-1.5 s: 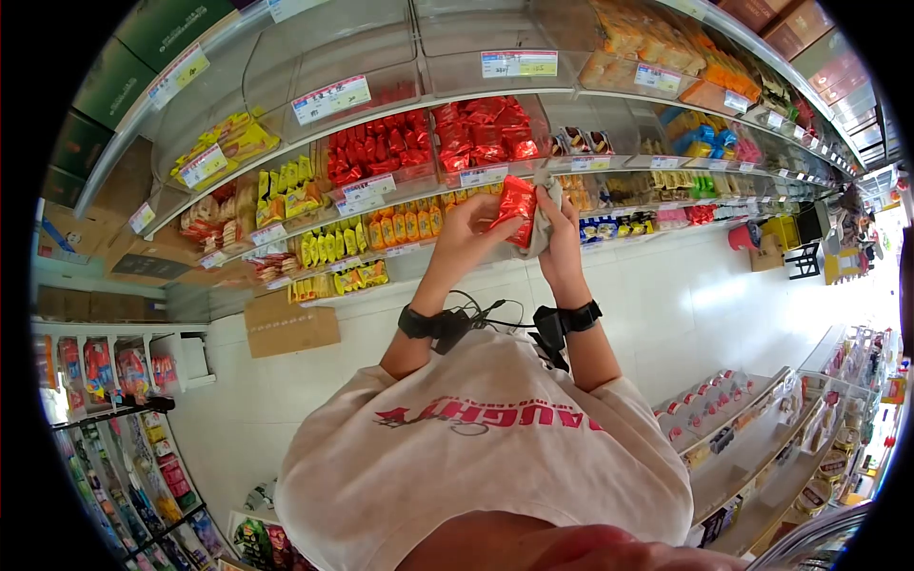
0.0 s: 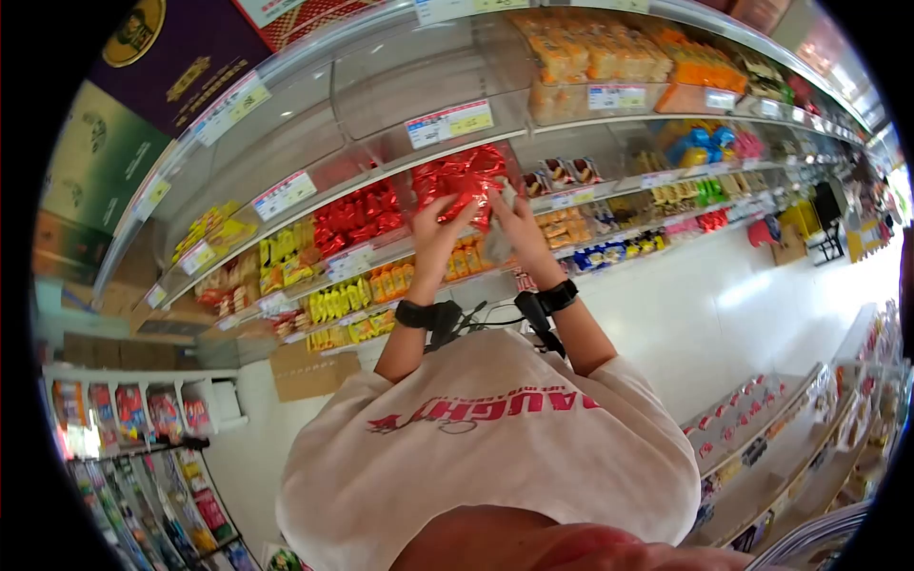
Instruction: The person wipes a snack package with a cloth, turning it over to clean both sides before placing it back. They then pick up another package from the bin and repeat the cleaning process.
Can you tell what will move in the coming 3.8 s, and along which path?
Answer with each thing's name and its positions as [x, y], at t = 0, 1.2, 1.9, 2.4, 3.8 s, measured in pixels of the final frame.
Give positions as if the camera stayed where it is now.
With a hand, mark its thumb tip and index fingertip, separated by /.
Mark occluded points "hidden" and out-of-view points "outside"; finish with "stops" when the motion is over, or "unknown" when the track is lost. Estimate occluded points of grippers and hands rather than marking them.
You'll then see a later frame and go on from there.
grey cleaning cloth: [498, 228] [452, 221] [415, 308] [504, 306] [406, 334]
left hand: [474, 207]/[464, 196] [430, 260]/[418, 241] [396, 302]/[391, 277] [470, 296]/[481, 286] [401, 341]/[396, 318]
right hand: [491, 196]/[485, 199] [467, 189]/[447, 198] [431, 308]/[428, 284] [528, 303]/[515, 307] [436, 321]/[423, 290]

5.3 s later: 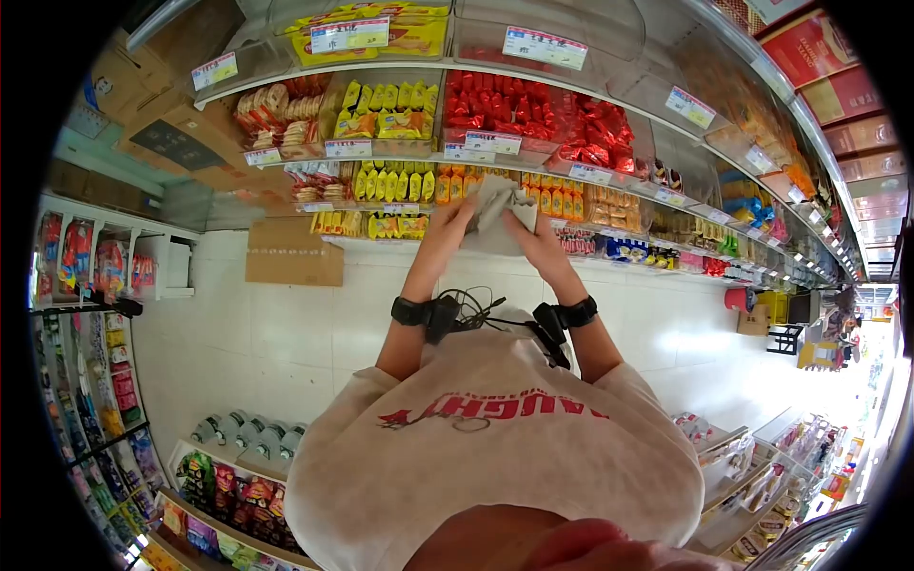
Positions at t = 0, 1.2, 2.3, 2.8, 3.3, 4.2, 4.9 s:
grey cleaning cloth: [498, 211] [546, 105] [495, 181] [507, 220] [605, 208] [630, 231] [652, 250]
red foil snack package: hidden hidden [464, 195] [476, 194] [589, 202] [612, 226] [627, 228]
left hand: [471, 204]/[479, 204] [496, 103]/[492, 99] [463, 181]/[461, 174] [479, 185]/[466, 172] [590, 200]/[588, 186] [612, 215]/[605, 213] [625, 236]/[617, 231]
right hand: [507, 216]/[507, 202] [553, 99]/[554, 90] [482, 182]/[487, 173] [511, 183]/[493, 183] [604, 208]/[589, 202] [648, 230]/[619, 218] [657, 263]/[670, 227]

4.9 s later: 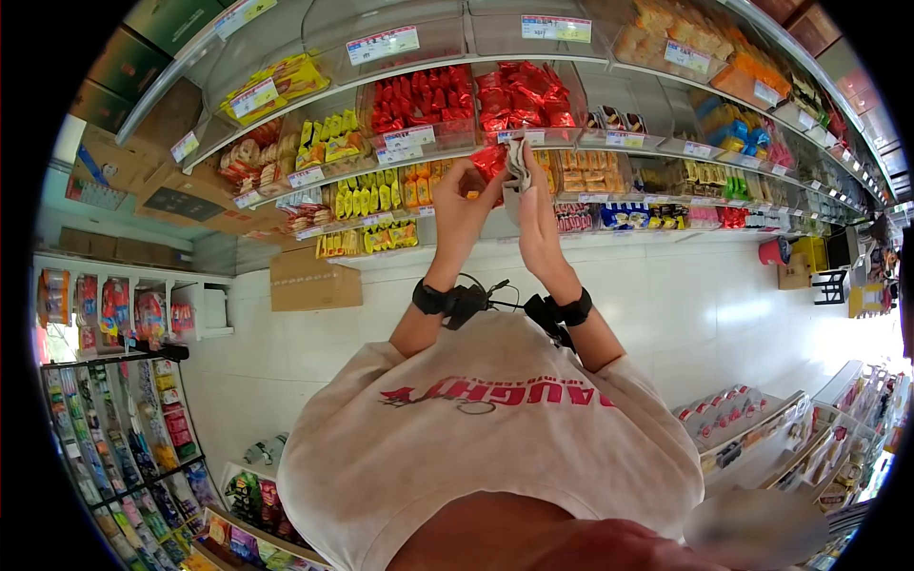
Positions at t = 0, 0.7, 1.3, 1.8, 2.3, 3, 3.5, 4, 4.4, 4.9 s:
grey cleaning cloth: [516, 177] [556, 201] [602, 205] [599, 196] [540, 185] [473, 139] [490, 134] [516, 103] [553, 105] [565, 88]
red foil snack package: [488, 166] [529, 189] [576, 184] [574, 180] [519, 168] [435, 149] [455, 149] [505, 122] [537, 96] [532, 87]
left hand: [502, 176]/[494, 175] [527, 181]/[524, 177] [577, 190]/[561, 178] [566, 173]/[552, 161] [518, 158]/[523, 153] [443, 153]/[435, 135] [449, 151]/[455, 139] [518, 128]/[517, 120] [540, 106]/[542, 88] [529, 89]/[528, 90]
right hand: [520, 188]/[537, 147] [547, 204]/[543, 191] [622, 192]/[593, 183] [600, 207]/[601, 176] [533, 171]/[526, 179] [462, 136]/[457, 143] [477, 131]/[475, 143] [516, 110]/[520, 97] [559, 86]/[543, 84] [563, 84]/[565, 82]

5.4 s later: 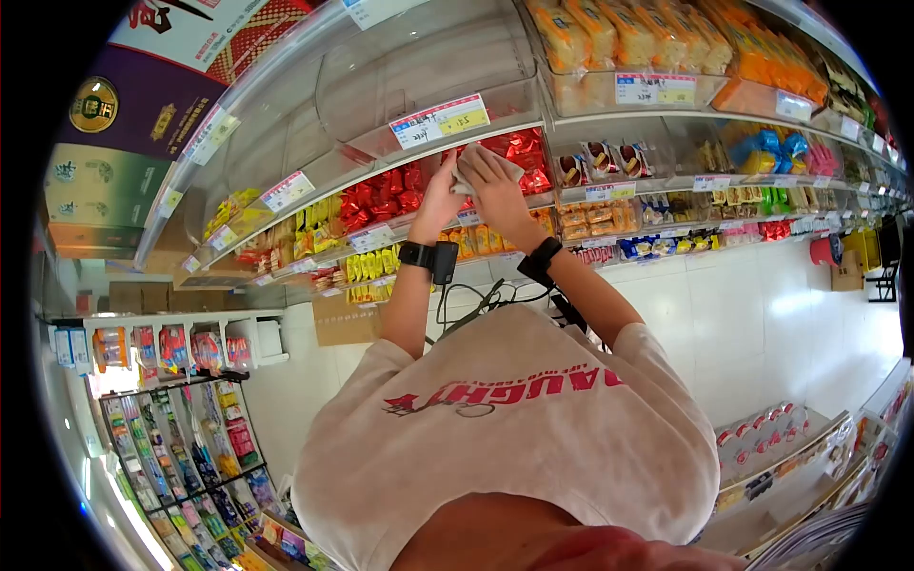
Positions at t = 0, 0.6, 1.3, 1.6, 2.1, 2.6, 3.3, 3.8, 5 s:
grey cleaning cloth: [488, 167] [476, 164] [384, 182] [376, 185] [375, 185] [324, 241] [358, 237] [402, 244] [478, 324]
red foil snack package: hidden hidden hidden hidden hidden hidden [345, 240] [372, 253] [438, 307]
left hand: [460, 164]/[465, 148] [399, 199]/[412, 192] [379, 180]/[387, 171] [372, 184]/[374, 172] [367, 187]/[376, 177] [327, 197]/[341, 189] [329, 230]/[340, 229] [352, 244]/[369, 236] [406, 295]/[424, 292]
right hand: [476, 188]/[468, 162] [466, 181]/[465, 157] [364, 186]/[385, 183] [360, 190]/[378, 182] [360, 188]/[376, 184] [320, 247]/[324, 234] [347, 236]/[355, 238] [388, 242]/[395, 239] [456, 323]/[462, 316]

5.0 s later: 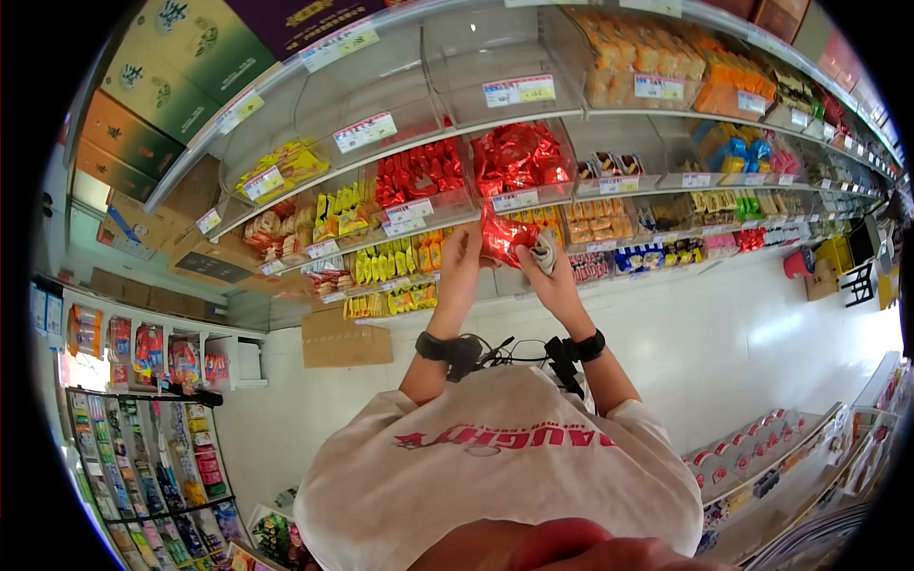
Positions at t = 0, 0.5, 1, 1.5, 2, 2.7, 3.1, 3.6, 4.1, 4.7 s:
grey cleaning cloth: [541, 253] [500, 235] [511, 235] [513, 239] [509, 237] [487, 260] [506, 249] [471, 273] [442, 276] [479, 278]
red foil snack package: [504, 238] [472, 241] [473, 231] [479, 247] [480, 228] [456, 244] [448, 250] [445, 277] [404, 263] [448, 264]
left hand: [476, 226]/[488, 229] [465, 227]/[467, 223] [462, 227]/[464, 218] [474, 245]/[468, 230] [467, 229]/[465, 221] [443, 236]/[451, 229] [437, 236]/[446, 237] [450, 269]/[453, 276] [392, 259]/[405, 260] [448, 278]/[450, 262]
right hand: [522, 251]/[525, 247] [479, 237]/[478, 234] [504, 213]/[504, 203] [503, 214]/[504, 211] [486, 232]/[493, 211] [469, 253]/[468, 242] [483, 250]/[491, 238] [454, 272]/[465, 257] [421, 272]/[439, 271] [468, 261]/[473, 257]

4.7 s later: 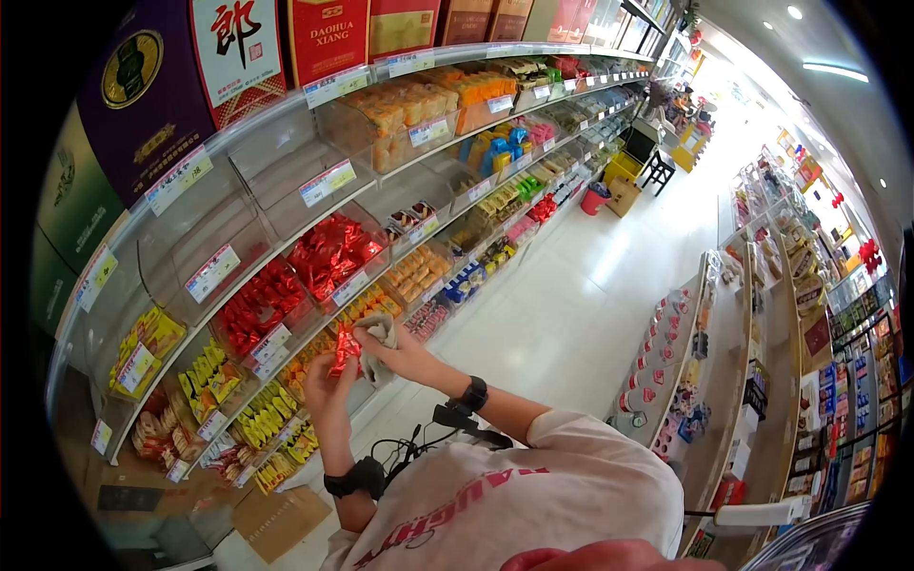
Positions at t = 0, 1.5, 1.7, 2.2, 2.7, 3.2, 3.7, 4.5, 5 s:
grey cleaning cloth: [377, 344] [447, 297] [431, 288] [364, 326] [339, 310] [367, 269] [371, 225] [345, 263] [307, 273]
red foil snack package: [344, 350] [414, 287] [395, 283] [331, 307] [324, 328] [356, 291] [347, 242] hidden hidden
left hand: [350, 363]/[342, 351] [402, 287]/[401, 283] [371, 288]/[377, 284] [303, 317]/[311, 314] [318, 319]/[314, 325] [356, 290]/[353, 290] [359, 254]/[356, 254] [326, 267]/[319, 261] [259, 318]/[258, 315]
right hand: [361, 334]/[361, 332] [429, 298]/[429, 295] [410, 289]/[409, 288] [351, 327]/[347, 318] [324, 306]/[324, 306] [347, 270]/[348, 267] [359, 233]/[360, 216] [339, 278]/[331, 265] [304, 267]/[299, 279]

